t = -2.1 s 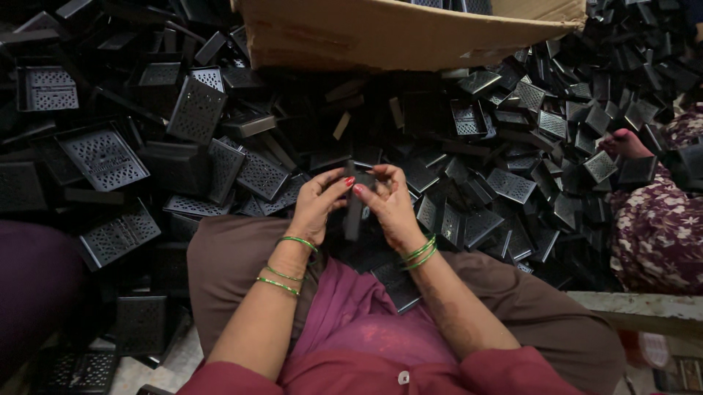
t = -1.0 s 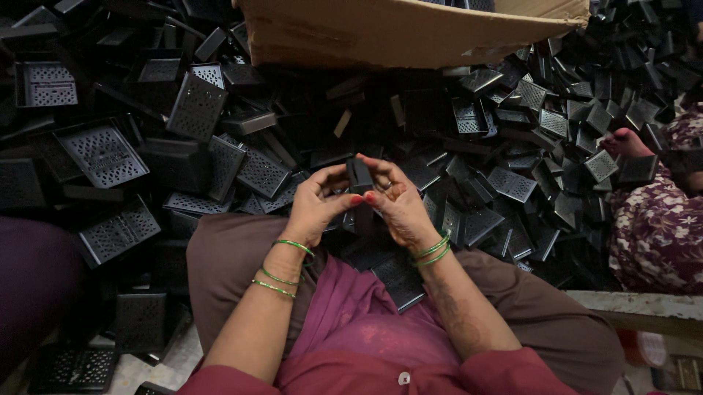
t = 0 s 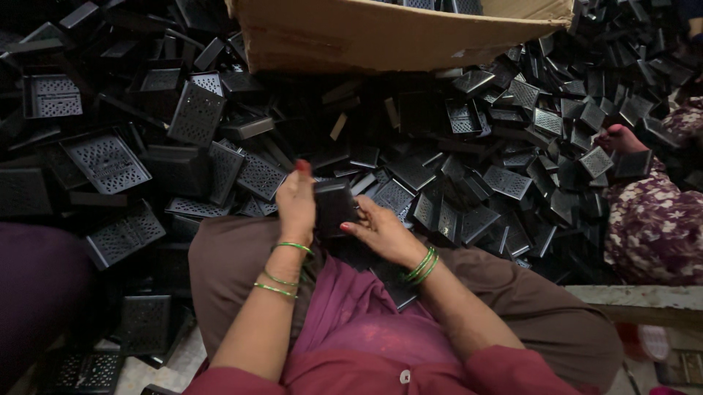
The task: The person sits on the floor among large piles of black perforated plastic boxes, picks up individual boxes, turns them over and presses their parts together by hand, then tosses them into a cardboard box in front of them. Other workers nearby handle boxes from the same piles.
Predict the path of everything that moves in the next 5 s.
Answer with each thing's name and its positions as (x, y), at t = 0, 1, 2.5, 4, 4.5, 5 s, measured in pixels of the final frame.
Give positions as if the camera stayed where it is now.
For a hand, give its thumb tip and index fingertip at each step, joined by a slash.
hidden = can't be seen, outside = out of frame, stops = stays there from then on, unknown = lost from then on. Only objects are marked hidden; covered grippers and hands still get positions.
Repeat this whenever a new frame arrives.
black perforated plastic box: hidden (347, 177) (296, 175) (320, 180) (324, 186) (333, 180)
left hand: (298, 162)/(312, 192) (362, 191)/(352, 188) (240, 148)/(274, 145) (300, 146)/(308, 141) (279, 152)/(329, 153) (294, 159)/(332, 151)
right hand: (344, 229)/(342, 207) (442, 9)/outside (327, 184)/(334, 169) (370, 162)/(375, 156) (312, 230)/(325, 179) (318, 197)/(339, 154)

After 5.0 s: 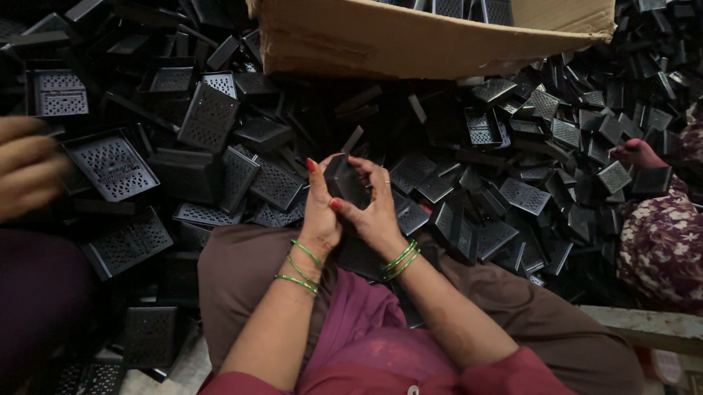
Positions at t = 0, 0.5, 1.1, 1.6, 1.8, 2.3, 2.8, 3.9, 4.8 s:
black perforated plastic box: (345, 187) (358, 189) (367, 187) hidden hidden hidden hidden hidden hidden
black perforated plastic box: hidden hidden hidden (303, 154) (296, 150) (293, 159) (310, 173) (301, 174) (324, 164)
black plastic box half: (353, 139) (353, 139) (353, 139) (353, 139) (353, 139) (353, 139) (339, 137) (332, 143) (346, 157)
left hand: (306, 164)/(345, 157) (337, 172)/(354, 162) (347, 170)/(348, 166) (315, 160)/(297, 155) (302, 152)/(296, 156) (261, 143)/(290, 129) (288, 144)/(304, 148) (279, 142)/(294, 134) (313, 176)/(325, 134)
right hand: (329, 204)/(352, 160) (369, 175)/(375, 156) (377, 164)/(376, 170) outside (381, 138)/(385, 132) (336, 173)/(331, 158) (333, 185)/(334, 152) (317, 156)/(342, 120) (329, 188)/(339, 139)

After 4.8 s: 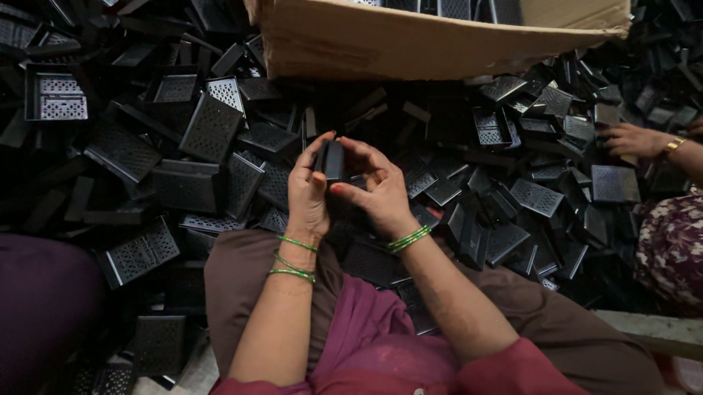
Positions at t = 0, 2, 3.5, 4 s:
black perforated plastic box: hidden hidden (426, 171) (363, 177)
left hand: (318, 179)/(330, 136) (301, 187)/(265, 157) (323, 194)/(318, 189) (355, 181)/(352, 151)

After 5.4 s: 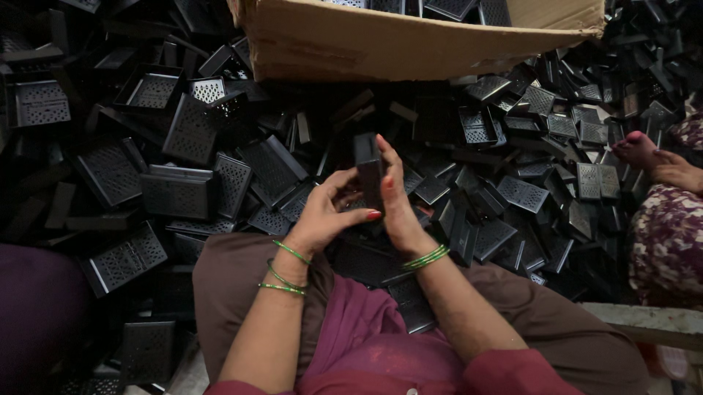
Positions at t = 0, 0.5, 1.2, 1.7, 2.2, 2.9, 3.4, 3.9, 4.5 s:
black perforated plastic box: (369, 172) (367, 189) (379, 194) (377, 189) (373, 189) (367, 183) (365, 184) hidden hidden
left hand: (372, 215)/(370, 171) (354, 179)/(353, 169) (375, 192)/(373, 169) (371, 204)/(367, 163) (372, 207)/(365, 165) (353, 172)/(346, 177) (340, 165)/(341, 175) (284, 176)/(273, 165) (279, 177)/(277, 174)
right hand: (394, 176)/(383, 137) (380, 170)/(385, 176) (389, 168)/(384, 147) (388, 196)/(392, 150) (377, 199)/(378, 157) (385, 169)/(382, 162) (391, 162)/(392, 165) (486, 3)/outside (348, 204)/(345, 177)

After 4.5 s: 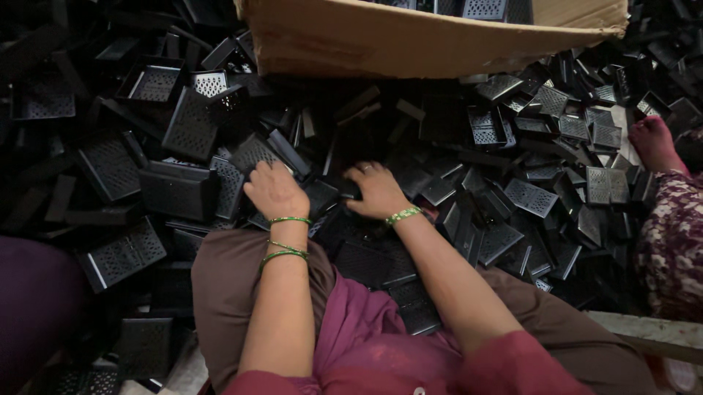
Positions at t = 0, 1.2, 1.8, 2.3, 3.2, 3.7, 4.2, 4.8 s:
black perforated plastic box: (348, 184) (443, 203) (374, 181) (379, 179) (377, 201) (382, 184) hidden hidden
black perforated plastic box: hidden hidden hidden hidden hidden hidden (340, 153) (310, 145)
left hand: (282, 172)/(281, 170) (332, 182)/(328, 180) (377, 182)/(363, 164) (373, 186)/(372, 165) (369, 183)/(366, 194) (353, 167)/(355, 177) (333, 164)/(319, 165) (309, 148)/(306, 152)
right hand: (351, 201)/(349, 174) (492, 177)/(451, 174) (399, 165)/(382, 153) (390, 170)/(389, 145) (386, 175)/(396, 159) (401, 172)/(402, 178) outside (348, 127)/(345, 106)

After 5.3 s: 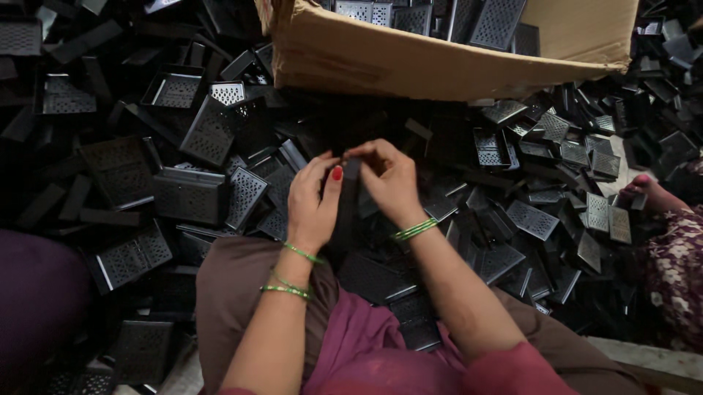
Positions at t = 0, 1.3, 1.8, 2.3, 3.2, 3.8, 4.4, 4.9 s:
black perforated plastic box: (347, 195) (344, 200) (343, 196) (343, 198) (362, 199) (612, 29) hidden hidden
black perforated box half: hidden hidden (253, 124) (253, 124) (253, 124) (253, 124) (251, 126) (375, 164)
left hand: (338, 169)/(337, 163) (316, 168)/(340, 161) (315, 168)/(340, 161) (315, 170)/(342, 167) (346, 177)/(341, 180) (329, 165)/(310, 165) (260, 139)/(236, 131) (368, 185)/(366, 172)
right hand: (361, 164)/(353, 152) (359, 175)/(361, 169) (343, 196)/(355, 163) (344, 201)/(351, 168) (378, 173)/(376, 183) (577, 54)/(641, 31) (380, 204)/(402, 181) (393, 204)/(402, 181)

